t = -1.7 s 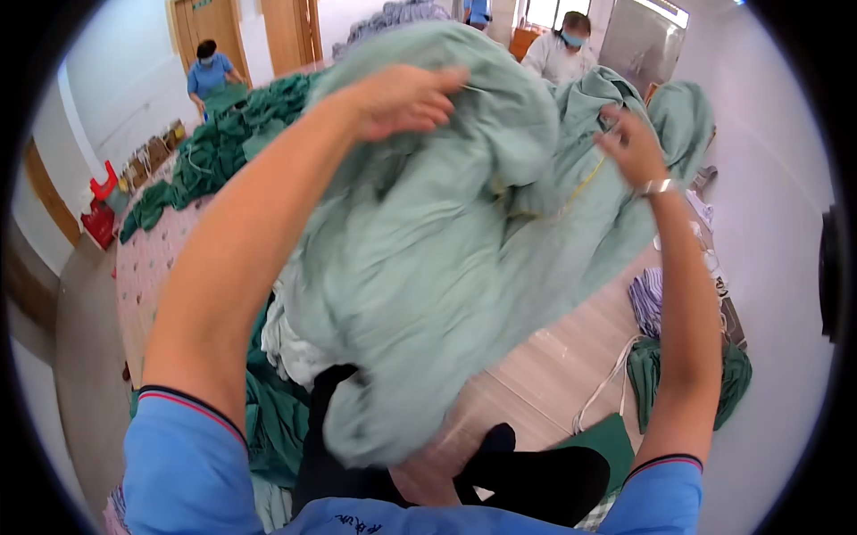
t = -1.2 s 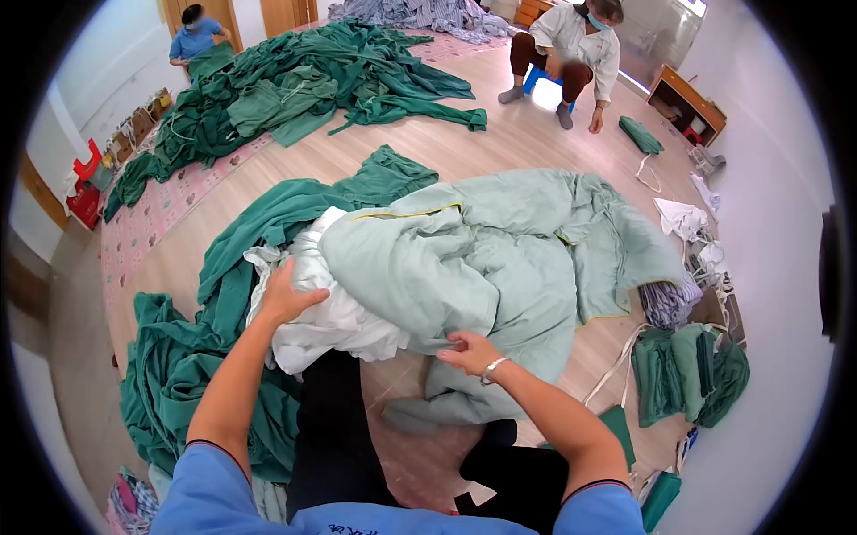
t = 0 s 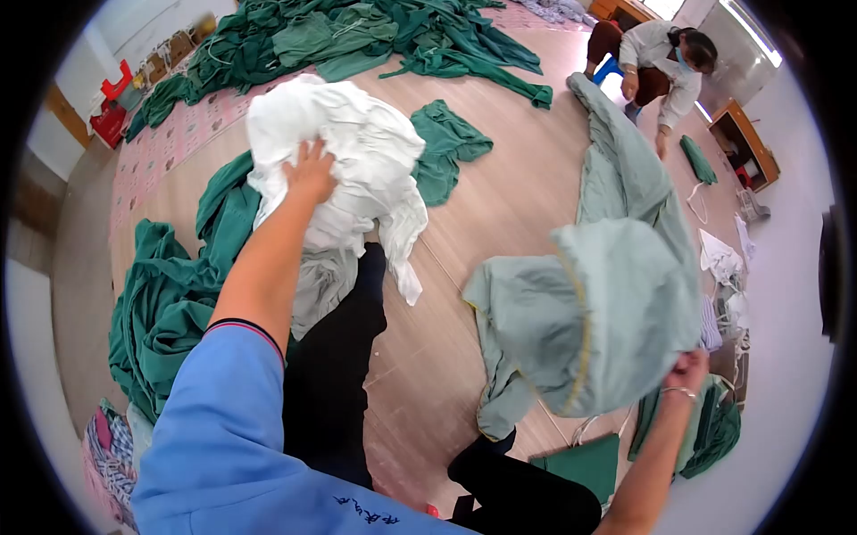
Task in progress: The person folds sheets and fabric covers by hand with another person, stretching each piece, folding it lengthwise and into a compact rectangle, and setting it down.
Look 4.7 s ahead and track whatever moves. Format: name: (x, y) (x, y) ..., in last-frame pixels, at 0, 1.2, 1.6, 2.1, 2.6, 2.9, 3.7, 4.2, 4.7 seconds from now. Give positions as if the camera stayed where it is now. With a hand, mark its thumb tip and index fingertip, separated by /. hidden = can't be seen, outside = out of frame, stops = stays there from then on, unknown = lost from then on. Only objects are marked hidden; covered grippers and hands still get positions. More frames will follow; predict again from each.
pale green cover with yellow piping: (609, 288) (580, 282) (588, 266) (634, 249) (766, 352) (719, 355) (702, 392) (714, 389) (742, 375)
white sheet with red lettering: (341, 154) (379, 193) stops
left hand: (338, 181)/(338, 160) (459, 321)/(468, 314) (466, 316)/(470, 314) (387, 153)/(393, 150) (588, 519)/(600, 524) (565, 397)/(556, 376) (597, 434)/(603, 421) (599, 469)/(623, 436) (595, 509)/(635, 485)
right hand: (677, 341)/(676, 345) (510, 421)/(520, 406) (517, 402)/(525, 395) (685, 414)/(684, 411) (640, 444)/(626, 439) (627, 449)/(626, 437) (643, 475)/(646, 460) (590, 502)/(628, 465) (591, 501)/(616, 472)

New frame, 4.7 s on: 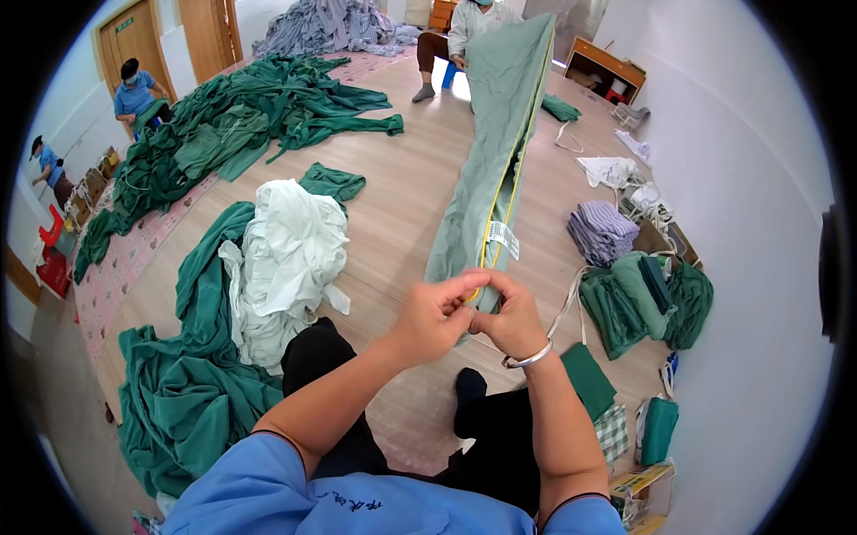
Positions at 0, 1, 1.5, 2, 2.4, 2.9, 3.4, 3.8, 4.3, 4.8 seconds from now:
pale green cover with yellow piping: (489, 174) (458, 160) (468, 195) (473, 180) (470, 166) (459, 183) (456, 148) (462, 159) (463, 182) (466, 168)
left hand: (468, 312)/(483, 282) (331, 307)/(354, 317) (346, 296)/(343, 279) (359, 309)/(349, 304) (327, 290)/(312, 285) (284, 255)/(276, 236) (440, 308)/(461, 300) (438, 289)/(447, 263) (416, 295)/(413, 301) (435, 244)/(445, 268)
right hand: (467, 313)/(467, 284) (708, 180)/(712, 185) (677, 261)/(686, 266) (712, 247)/(720, 253) (685, 282)/(693, 281) (651, 301)/(663, 296) (467, 305)/(449, 266) (471, 282)/(462, 269) (487, 287)/(486, 278) (477, 284)/(474, 284)

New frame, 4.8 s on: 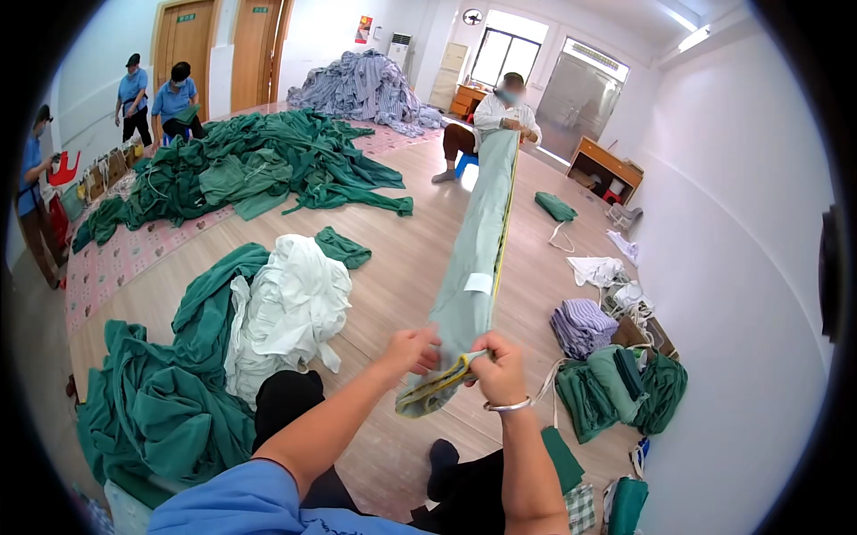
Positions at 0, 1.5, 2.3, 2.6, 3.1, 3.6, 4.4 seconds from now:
pale green cover with yellow piping: (471, 261) (461, 269) (443, 302) (439, 315) (433, 347) (427, 370) (425, 395)
left hand: (440, 319)/(444, 341) (388, 336)/(390, 326) (382, 407)/(379, 405) (364, 407)/(360, 406) (365, 368)/(378, 377) (387, 370)/(386, 377) (375, 423)/(368, 432)
right hand: (471, 355)/(468, 354) (546, 381)/(546, 372) (491, 439)/(489, 436) (486, 432)/(487, 428) (464, 410)/(463, 410) (470, 411)/(465, 421) (469, 444)/(470, 446)

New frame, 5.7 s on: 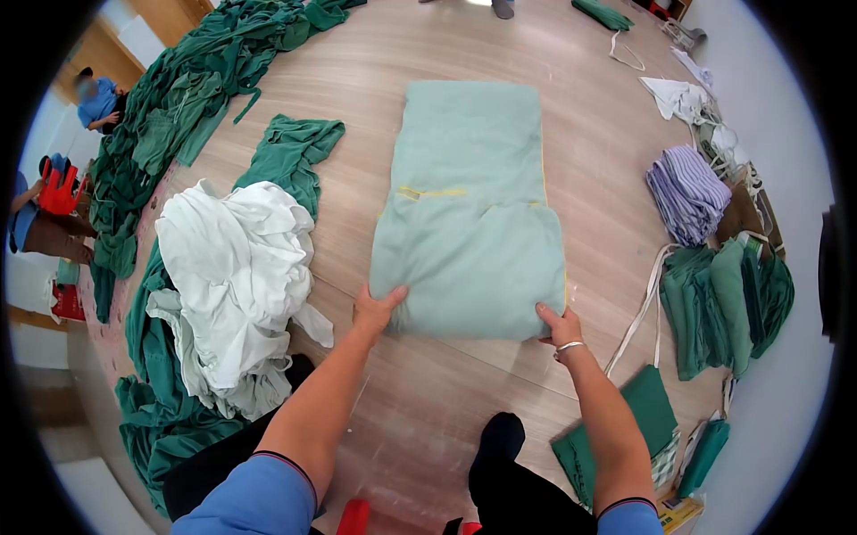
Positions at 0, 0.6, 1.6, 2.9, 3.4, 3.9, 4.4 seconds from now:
pale green cover with yellow piping: (469, 227) (440, 338) (175, 528) outside stops
white sheet with red lettering: (238, 267) (238, 267) (238, 267) (238, 267) (239, 249) (355, 477) (557, 511)
left hand: (404, 289)/(383, 281) (321, 251)/(326, 250) (77, 453)/(62, 443) (196, 528)/(209, 528) (219, 278)/(209, 272) unknown
right hand: (538, 306)/(544, 303) (576, 294)/(557, 299) (549, 358)/(511, 324) outside/(392, 533) outside (423, 521)/(420, 483) outside

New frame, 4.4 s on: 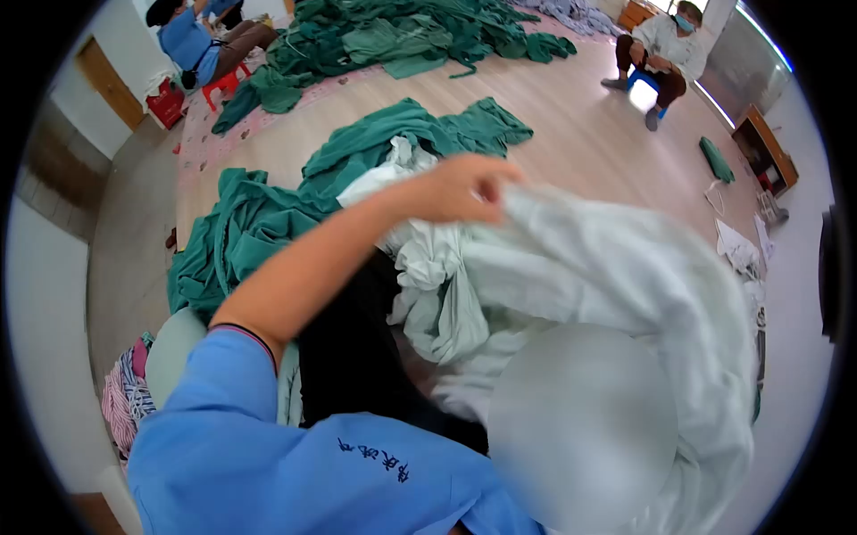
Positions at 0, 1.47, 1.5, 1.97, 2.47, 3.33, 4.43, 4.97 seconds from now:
white sheet with red lettering: (629, 321) (761, 384) (770, 362) (614, 147) (611, 140) (560, 221) (567, 210) (558, 191)
left hand: (492, 226)/(517, 186) (673, 360)/(717, 280) (669, 379)/(726, 304) outside outside (537, 99)/(532, 85) (429, 149)/(433, 146) (408, 114)/(399, 119)
right hand: (576, 306)/(570, 300) (775, 336)/(793, 315) (777, 335)/(795, 314) (594, 429)/(612, 378) unknown

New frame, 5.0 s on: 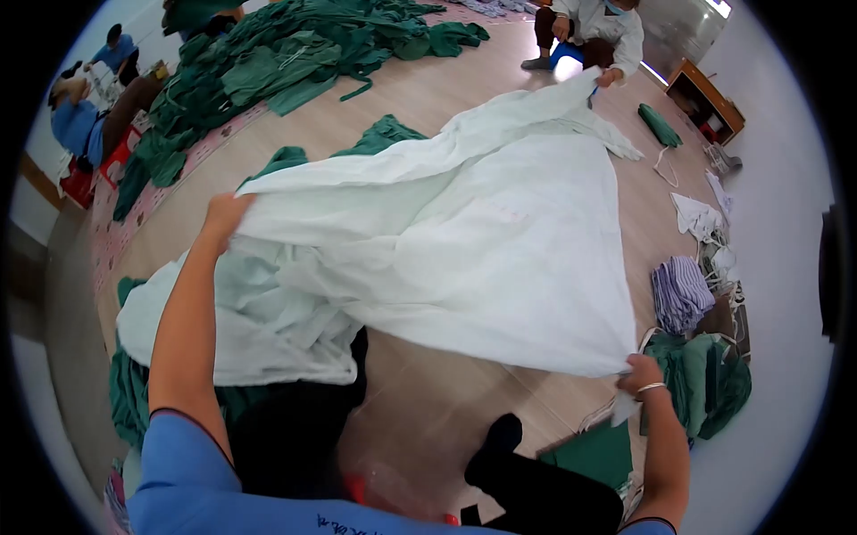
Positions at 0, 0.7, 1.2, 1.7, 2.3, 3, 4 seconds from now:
white sheet with red lettering: (489, 241) (531, 328) (537, 337) (548, 341) (479, 339) (590, 282) (644, 316)
left hand: (263, 196)/(259, 201) (285, 294)/(293, 277) (257, 306)/(264, 291) (234, 311)/(234, 312) (170, 261)/(178, 251) (165, 275)/(175, 277) (451, 499)/(449, 437)
right hand: (636, 373)/(640, 361) (729, 404)/(732, 391) (702, 426)/(704, 414) (707, 438)/(701, 429) (708, 444)/(699, 440) (645, 456)/(649, 440) (519, 500)/(520, 489)

